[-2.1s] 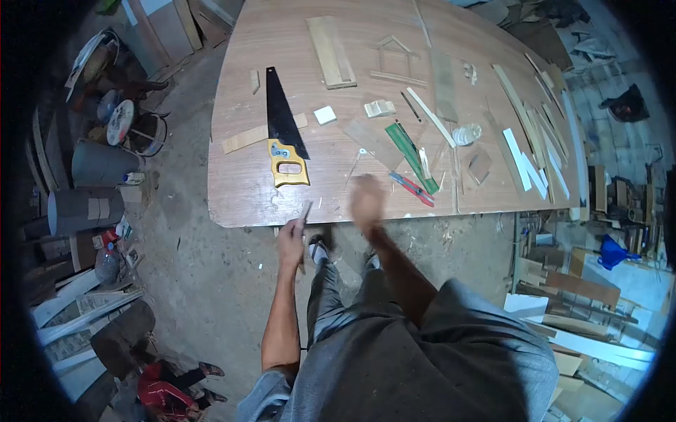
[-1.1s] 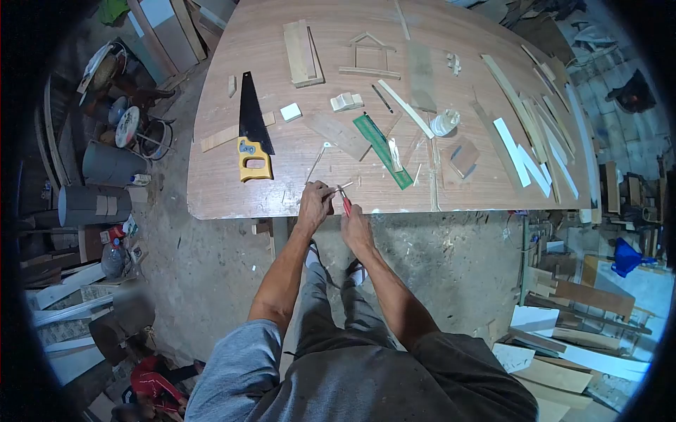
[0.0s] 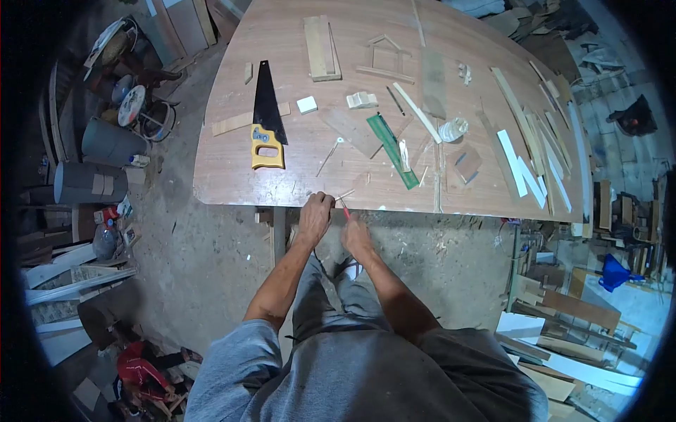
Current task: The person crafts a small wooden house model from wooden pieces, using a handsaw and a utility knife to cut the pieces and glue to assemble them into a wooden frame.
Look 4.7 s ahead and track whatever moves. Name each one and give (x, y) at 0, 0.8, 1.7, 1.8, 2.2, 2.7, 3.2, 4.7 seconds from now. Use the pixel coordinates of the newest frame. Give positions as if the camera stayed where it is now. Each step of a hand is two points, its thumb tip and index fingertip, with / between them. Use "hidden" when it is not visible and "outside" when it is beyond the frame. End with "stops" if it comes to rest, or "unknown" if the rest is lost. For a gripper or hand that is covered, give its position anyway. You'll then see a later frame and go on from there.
handsaw with yellow handle: (266, 118) (266, 118) (322, 120) (347, 163) (337, 210) (326, 218) (325, 224) (327, 218)
red utility knife: (346, 212) (353, 159) (368, 169) stops
thin wooden stick: (340, 197) (313, 195) (313, 194) (330, 203) (329, 199) (322, 199) hidden hidden
left hand: (330, 205)/(331, 200) (303, 203)/(303, 199) (304, 199)/(306, 195) (321, 203)/(322, 199) (325, 199)/(325, 196) (316, 203)/(319, 199) stops
right hand: (348, 225)/(354, 218) (353, 166)/(360, 154) (326, 177)/(332, 164) (347, 221)/(350, 212) (333, 264)/(335, 260) (324, 265)/(326, 264) (320, 273)/(323, 273) (326, 266)/(329, 262)

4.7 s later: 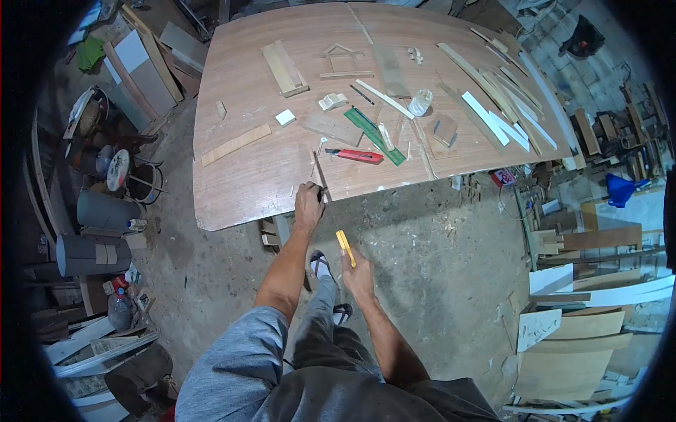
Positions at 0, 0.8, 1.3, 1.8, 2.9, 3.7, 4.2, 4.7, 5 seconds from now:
handsaw with yellow handle: (332, 211) (340, 227) (362, 219) (326, 195) (335, 241) (321, 201) (314, 201) (317, 200) (319, 198)
thin wooden stick: hidden hidden (326, 176) (318, 191) hidden (311, 190) hidden hidden hidden
left hand: (317, 199)/(320, 193) (317, 191)/(319, 187) (316, 181)/(314, 177) (315, 194)/(315, 190) (312, 192)/(314, 189) (306, 194)/(309, 192) stops
right hand: (344, 252)/(346, 250) (355, 272)/(358, 265) (378, 274)/(380, 268) (340, 232)/(343, 232) (351, 285)/(353, 279) (337, 241)/(341, 237) (327, 241)/(332, 236) (330, 238)/(335, 234) (333, 236)/(335, 236)

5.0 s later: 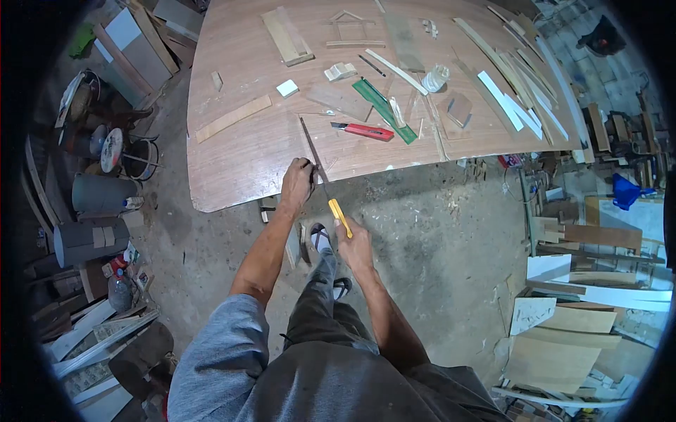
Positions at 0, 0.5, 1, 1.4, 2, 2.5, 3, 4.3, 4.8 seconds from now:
handsaw with yellow handle: (324, 179) (336, 217) (326, 170) (318, 173) (323, 181) (325, 183) (335, 215) (291, 126) (291, 126)
red utility knife: (365, 131) (365, 131) (365, 131) (365, 131) (365, 131) (365, 131) (365, 131) (365, 131) (384, 137)
thin wooden stick: hidden hidden (314, 170) hidden hidden hidden hidden hidden (355, 108)
left hand: (310, 178)/(313, 169) (308, 171)/(312, 167) (311, 171)/(312, 168) (308, 174)/(310, 169) (308, 176)/(310, 168) (311, 177)/(313, 173) (313, 179)/(317, 174) (303, 182)/(304, 173) (347, 114)/(349, 108)
right hand: (339, 221)/(341, 220) (352, 266)/(354, 258) (340, 217)/(342, 211) (329, 211)/(333, 209) (338, 225)/(339, 223) (338, 229)/(340, 227) (348, 262)/(349, 256) (335, 143)/(339, 131) (381, 146)/(383, 141)

